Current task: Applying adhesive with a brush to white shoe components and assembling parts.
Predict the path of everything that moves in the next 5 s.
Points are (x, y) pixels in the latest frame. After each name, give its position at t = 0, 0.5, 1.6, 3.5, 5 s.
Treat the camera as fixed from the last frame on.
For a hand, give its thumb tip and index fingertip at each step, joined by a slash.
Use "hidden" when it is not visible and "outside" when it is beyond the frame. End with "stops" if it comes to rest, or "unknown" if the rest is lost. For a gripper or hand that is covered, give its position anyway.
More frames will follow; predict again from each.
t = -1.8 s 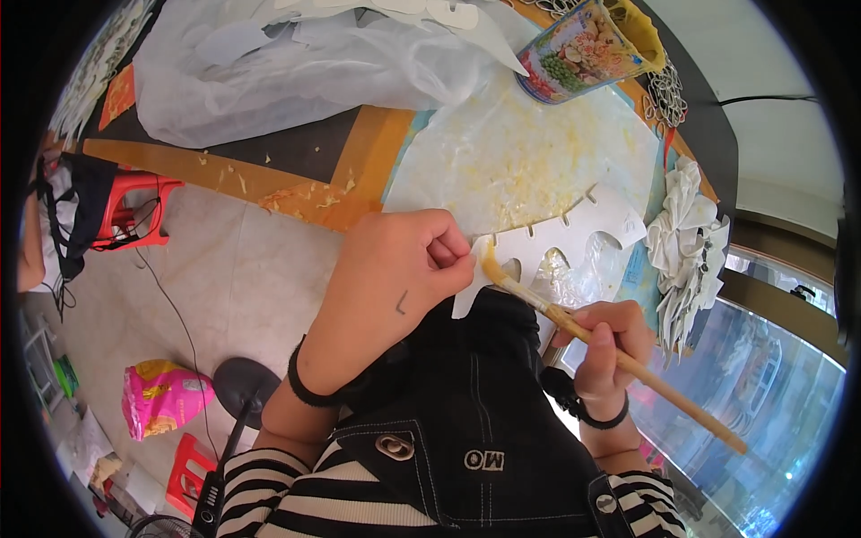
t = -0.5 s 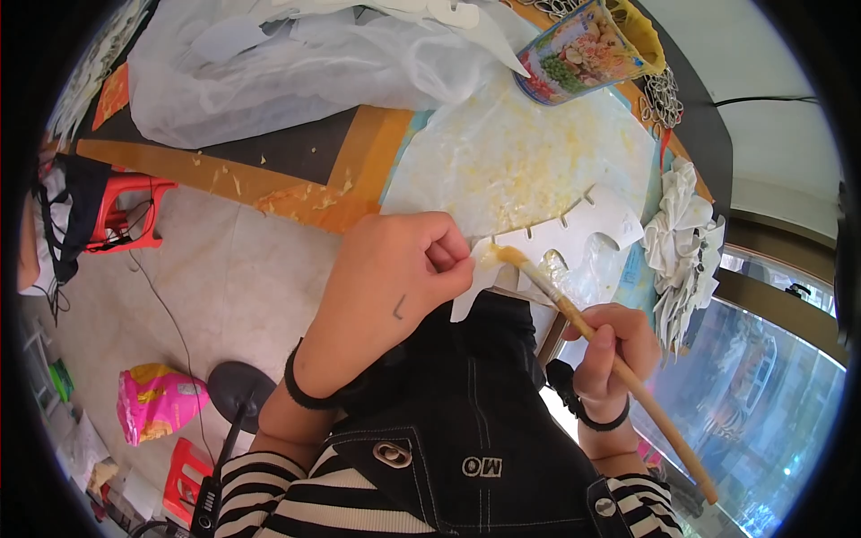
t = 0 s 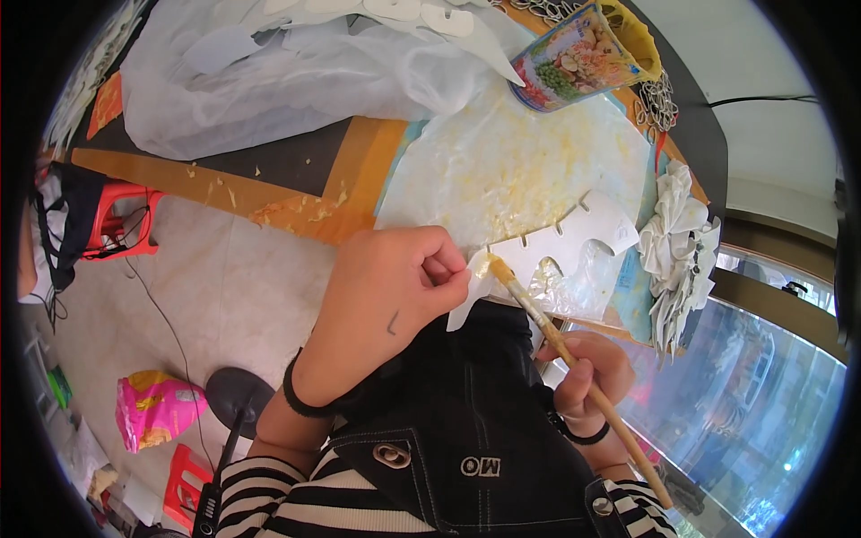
wooden-handled glue brush: (581, 373) (617, 332) (567, 360) (651, 324) (609, 331)
white notched shoe component: (549, 242) (549, 240) (551, 241) (550, 232) (549, 217)
left hand: (465, 276)/(452, 273) (461, 276)/(453, 272) (451, 275)/(445, 269) (452, 268)/(447, 259) (441, 268)/(482, 249)
right hand: (571, 357)/(570, 345) (612, 356)/(624, 327) (584, 364)/(574, 350) (657, 325)/(653, 288) (586, 293)/(580, 291)

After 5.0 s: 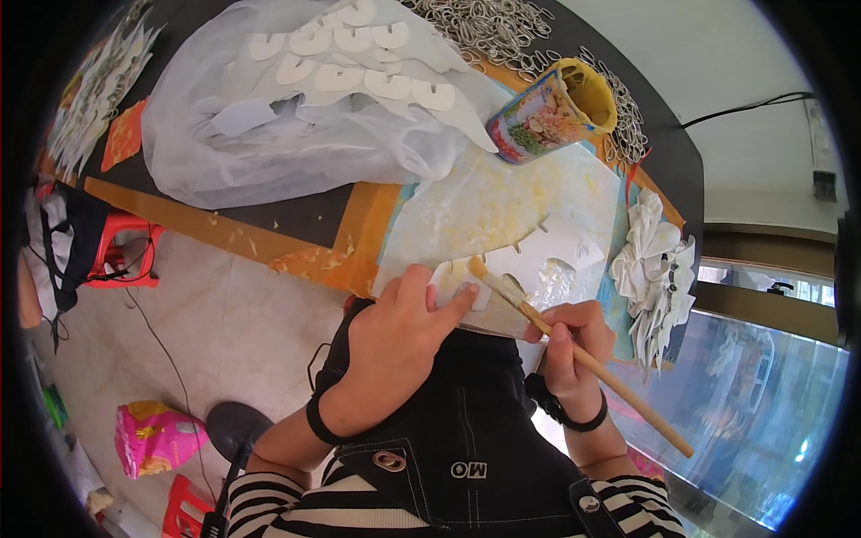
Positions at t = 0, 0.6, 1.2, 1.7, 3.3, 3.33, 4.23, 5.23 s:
wooden-handled glue brush: (581, 354) (588, 361) (617, 354) (673, 315) (735, 256) (733, 272) (626, 339) (621, 335)
white notched shoe component: (522, 258) (518, 259) (516, 261) (513, 260) (479, 265) (479, 261) (521, 262) (521, 262)
left hand: (430, 309)/(465, 291) (428, 315)/(470, 298) (429, 317)/(464, 301) (428, 312)/(467, 298) (384, 316)/(447, 306) (382, 312)/(445, 301) (648, 219)/(637, 212) (622, 234)/(629, 222)
right hand: (558, 322)/(554, 321) (557, 330)/(556, 328) (592, 321)/(587, 323) (685, 308)/(676, 299) (754, 268)/(741, 254) (748, 282)/(737, 267) (624, 315)/(637, 303) (616, 314)/(630, 301)

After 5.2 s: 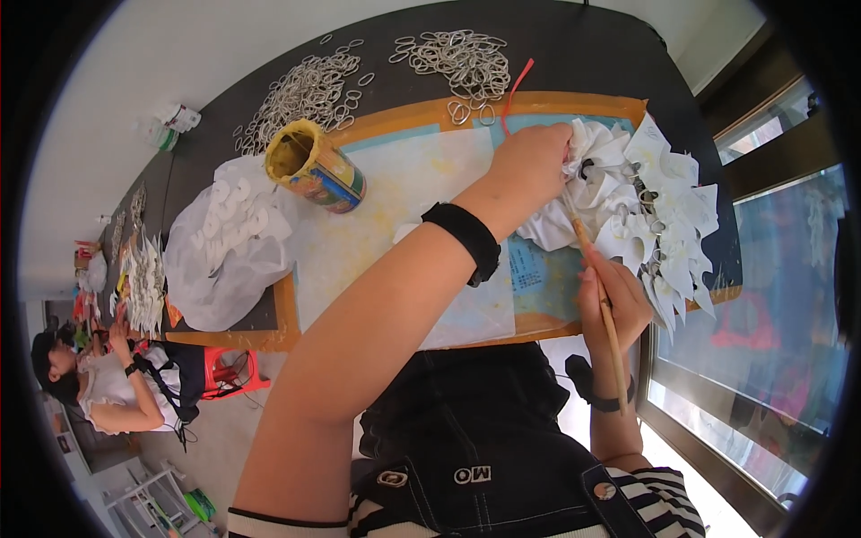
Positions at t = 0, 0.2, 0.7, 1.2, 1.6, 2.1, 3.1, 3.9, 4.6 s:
wooden-handled glue brush: (603, 296) (603, 294) (607, 303) (679, 344) (727, 324) (314, 65) (350, 107) outside (461, 375)
white notched shoe component: (405, 233) (405, 233) (405, 233) (405, 233) (405, 233) (405, 233) (405, 233) (405, 233) (408, 280)
left hand: (561, 173)/(555, 156) (558, 172)/(557, 155) (558, 177)/(559, 158) (555, 165)/(555, 157) (302, 377)/(303, 362) (312, 325)/(312, 324) (316, 334)/(313, 326) (330, 349)/(319, 349) (346, 345)/(322, 336)
right hand: (588, 271)/(593, 248) (592, 275)/(595, 253) (598, 287)/(596, 267) (684, 372)/(696, 344) (777, 389)/(762, 344) (291, 67)/(337, 35) (334, 151)/(337, 140) outside (451, 384)/(454, 348)

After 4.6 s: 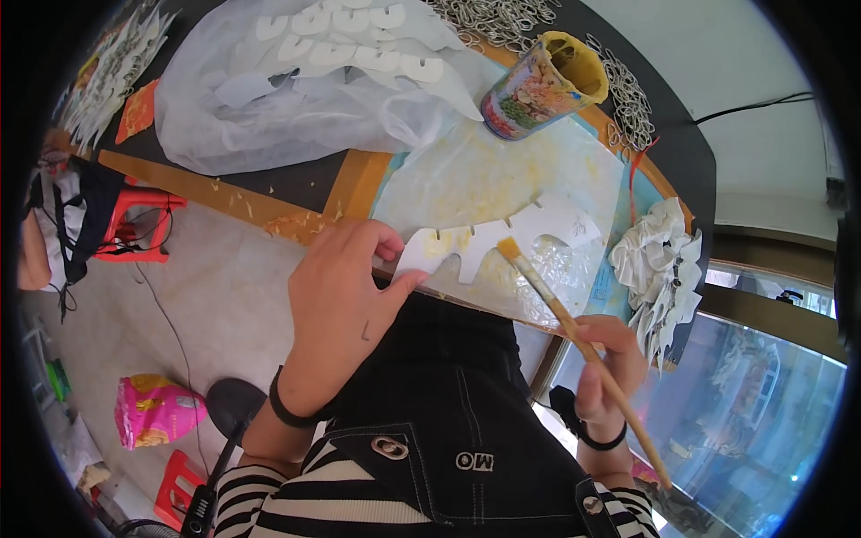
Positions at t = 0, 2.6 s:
wooden-handled glue brush: (592, 356) (588, 334)
right hand: (582, 362)/(582, 330) (584, 332)/(576, 313)

